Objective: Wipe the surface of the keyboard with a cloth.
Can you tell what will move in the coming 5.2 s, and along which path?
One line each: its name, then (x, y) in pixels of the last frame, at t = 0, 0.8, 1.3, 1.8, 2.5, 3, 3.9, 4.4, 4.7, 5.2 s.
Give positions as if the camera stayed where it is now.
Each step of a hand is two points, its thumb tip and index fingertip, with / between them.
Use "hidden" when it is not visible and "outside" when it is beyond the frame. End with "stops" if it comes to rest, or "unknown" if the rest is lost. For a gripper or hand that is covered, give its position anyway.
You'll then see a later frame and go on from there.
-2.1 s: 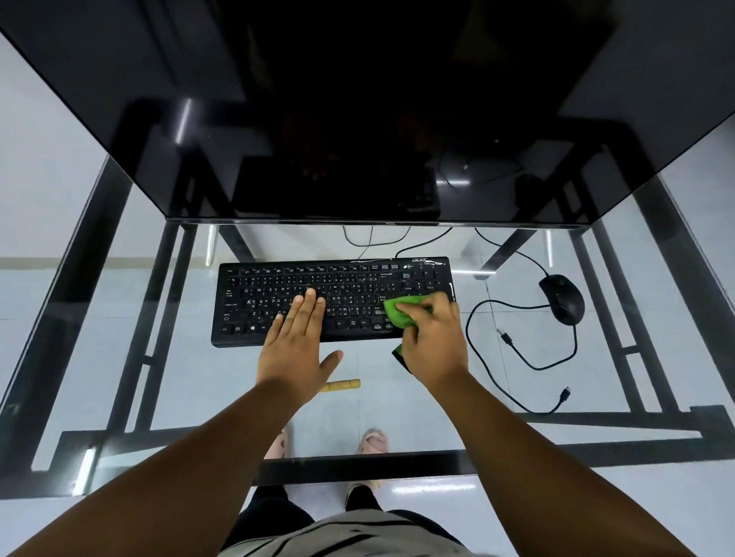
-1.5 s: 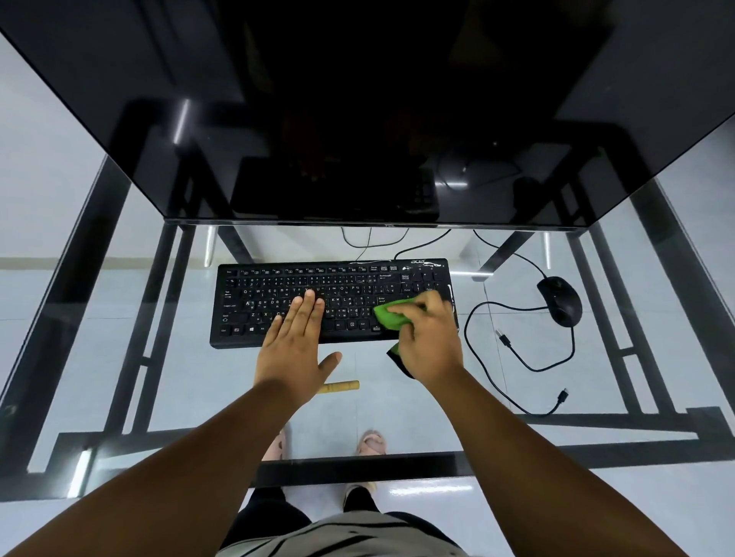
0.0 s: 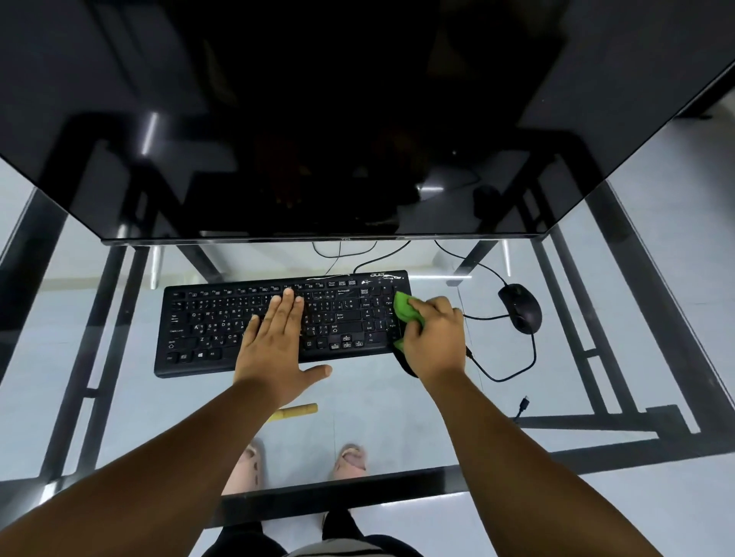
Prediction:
green cloth with black trim: (407, 310) (387, 285) (378, 284) (364, 274) (270, 282) (268, 283) (314, 304) (317, 306) (328, 327) (332, 321)
left hand: (332, 359)/(293, 292) (319, 354)/(279, 287) (304, 355)/(260, 284) (279, 356)/(234, 282) (236, 360)/(186, 285) (226, 364)/(178, 286) (230, 313)/(240, 312) (297, 312)/(283, 283) (303, 328)/(308, 309) (306, 303)/(297, 309)
right hand: (420, 323)/(411, 302) (402, 294)/(386, 276) (398, 287)/(380, 276) (378, 278)/(366, 267) (284, 289)/(268, 268) (283, 292)/(265, 267) (322, 302)/(333, 301) (338, 305)/(344, 288) (346, 321)/(340, 296) (345, 298)/(356, 286)

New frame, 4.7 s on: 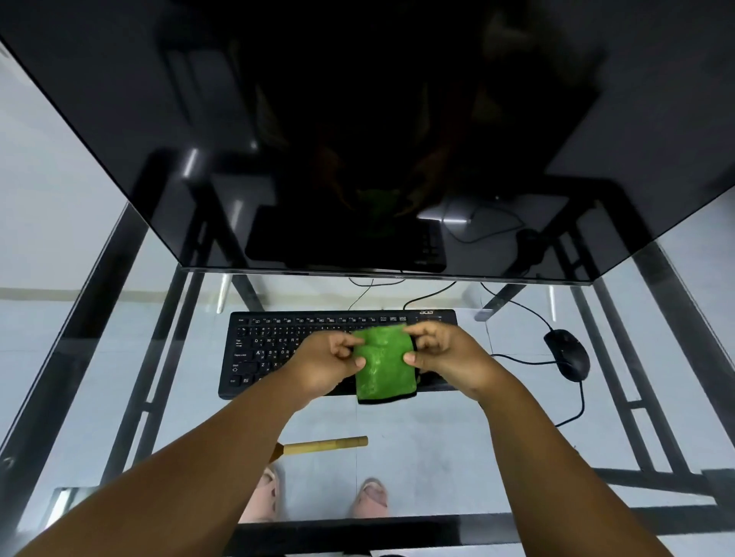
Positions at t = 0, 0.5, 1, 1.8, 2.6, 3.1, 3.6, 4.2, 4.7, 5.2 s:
green cloth with black trim: (385, 363) (386, 357) (382, 378) (401, 343) (410, 320) (376, 348) (338, 366) (348, 365) (331, 358) (289, 368)
left hand: (362, 363)/(365, 343) (363, 337)/(353, 342) (307, 352)/(303, 328) (331, 378)/(301, 322) (329, 389)/(299, 323) (322, 391)/(280, 323) (308, 392)/(261, 325) (276, 399)/(230, 332) (254, 403)/(211, 336) (239, 407)/(214, 340)
right hand: (403, 358)/(397, 334) (399, 335)/(409, 324) (377, 386)/(382, 360) (398, 363)/(400, 322) (414, 332)/(420, 302) (386, 371)/(374, 334) (346, 391)/(328, 357) (337, 375)/(344, 356) (321, 374)/(326, 350) (289, 387)/(291, 342)

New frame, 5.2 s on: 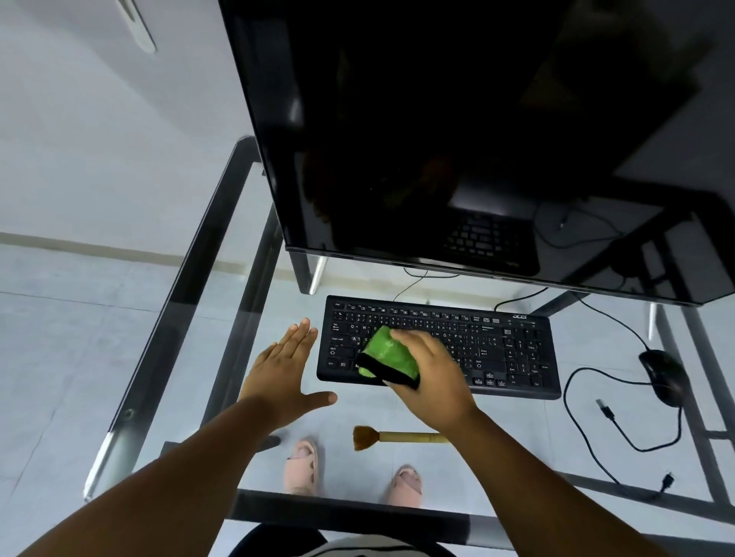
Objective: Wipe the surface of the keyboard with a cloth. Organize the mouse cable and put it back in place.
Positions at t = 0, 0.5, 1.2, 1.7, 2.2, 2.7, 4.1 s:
green cloth with black trim: (388, 357) (421, 347) (474, 338) (431, 373) (370, 419) (373, 441) (375, 419)
wooden-handled brush: (404, 438) (404, 438) (404, 438) (404, 438) (403, 444) (437, 447) (451, 460)
left hand: (337, 389)/(313, 321) (333, 348)/(332, 344) (434, 334)/(438, 338) (418, 346)/(414, 340) (367, 394)/(372, 375) (381, 422)/(370, 392) (379, 372)/(352, 325)
right hand: (387, 376)/(391, 333) (450, 330)/(446, 322) (490, 339)/(491, 332) (455, 411)/(449, 396) (419, 444)/(411, 434) (429, 452)/(445, 446) (494, 397)/(522, 333)

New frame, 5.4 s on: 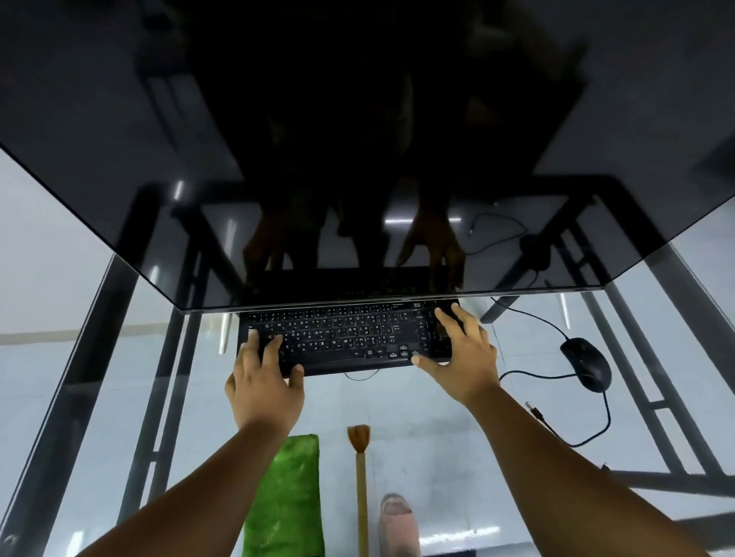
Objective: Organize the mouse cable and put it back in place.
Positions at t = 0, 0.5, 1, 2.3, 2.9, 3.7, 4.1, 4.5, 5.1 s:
black wired mouse: (587, 364) (587, 364) (581, 349) (542, 319) stops
black USB cable: (508, 374) (508, 374) (508, 374) (508, 374) (469, 393) (393, 338) (371, 360) (414, 335) (389, 325)
left hand: (298, 365)/(275, 335) (431, 360)/(407, 322) (452, 364)/(426, 326) (428, 367)/(409, 321) (476, 375)/(482, 369) (314, 316)/(334, 310) (256, 338)/(264, 318) (386, 372)/(400, 383) (343, 307)/(362, 315)
right hand: (415, 356)/(440, 309) (540, 345)/(556, 315) (570, 357)/(593, 337) (516, 382)/(517, 368) (503, 342)/(509, 344) (451, 359)/(449, 354) (447, 383)/(445, 381) (463, 285)/(455, 295) (451, 332)/(454, 346)

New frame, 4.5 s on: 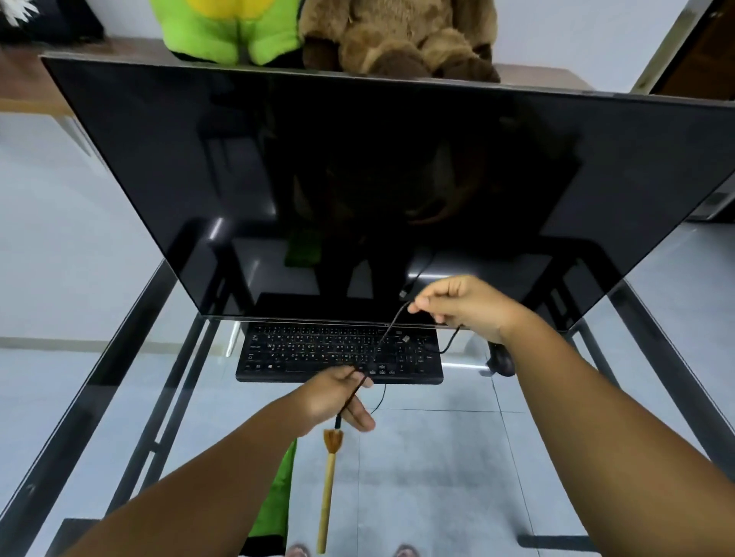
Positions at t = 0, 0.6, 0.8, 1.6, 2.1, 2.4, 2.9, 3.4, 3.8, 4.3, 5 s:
black USB cable: (380, 342) (363, 335) (345, 344) (369, 352) (370, 336) (369, 349) (380, 341) (383, 336) (378, 333) (378, 338) (407, 332)
left hand: (357, 374)/(369, 388) (326, 314)/(338, 318) (290, 310)/(304, 303) (351, 345)/(362, 350) (366, 330)/(382, 358) (361, 321)/(366, 340) (367, 317)/(370, 336) (367, 316)/(375, 332) (360, 317)/(372, 327) (364, 318)/(376, 329) (390, 325)/(398, 338)
right hand: (417, 302)/(411, 310) (418, 349)/(420, 363) (420, 374)/(416, 387) (403, 326)/(404, 346) (410, 299)/(411, 303) (406, 329)/(405, 329) (413, 316)/(410, 314) (406, 328)/(408, 321) (401, 328)/(402, 332) (394, 349)/(405, 338) (417, 342)/(428, 340)

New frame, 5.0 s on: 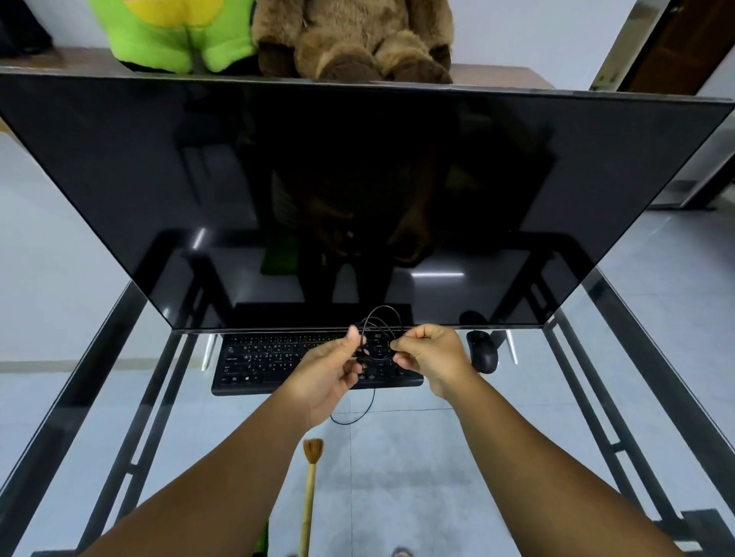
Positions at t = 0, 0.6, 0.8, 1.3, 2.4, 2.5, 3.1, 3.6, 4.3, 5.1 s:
green cloth with black trim: (263, 542) (263, 542) (263, 542) (263, 542) (263, 542) (263, 542) (263, 542) (263, 542) (206, 519) (117, 425)
wooden-handled brush: (308, 501) (308, 501) (308, 501) (308, 501) (308, 501) (308, 501) (308, 501) (308, 501) (295, 507) (258, 359)
black USB cable: (380, 336) (387, 342) (400, 348) (448, 361) (448, 350) stops
left hand: (360, 331)/(371, 342) (374, 344)/(371, 346) (387, 348)/(383, 351) (437, 359)/(436, 370) (439, 347)/(423, 342) (437, 347)/(424, 342) (419, 351)/(420, 344) (327, 387)/(327, 378) (242, 487)/(216, 503) (180, 360)/(169, 350)
right hand: (391, 346)/(402, 343) (404, 352)/(410, 348) (432, 352)/(427, 352) (491, 372)/(510, 345) (491, 377)/(508, 353) (491, 376)/(510, 353) (483, 381)/(503, 358) (416, 404)/(426, 379) (302, 477)/(320, 492) (268, 330)/(277, 333)

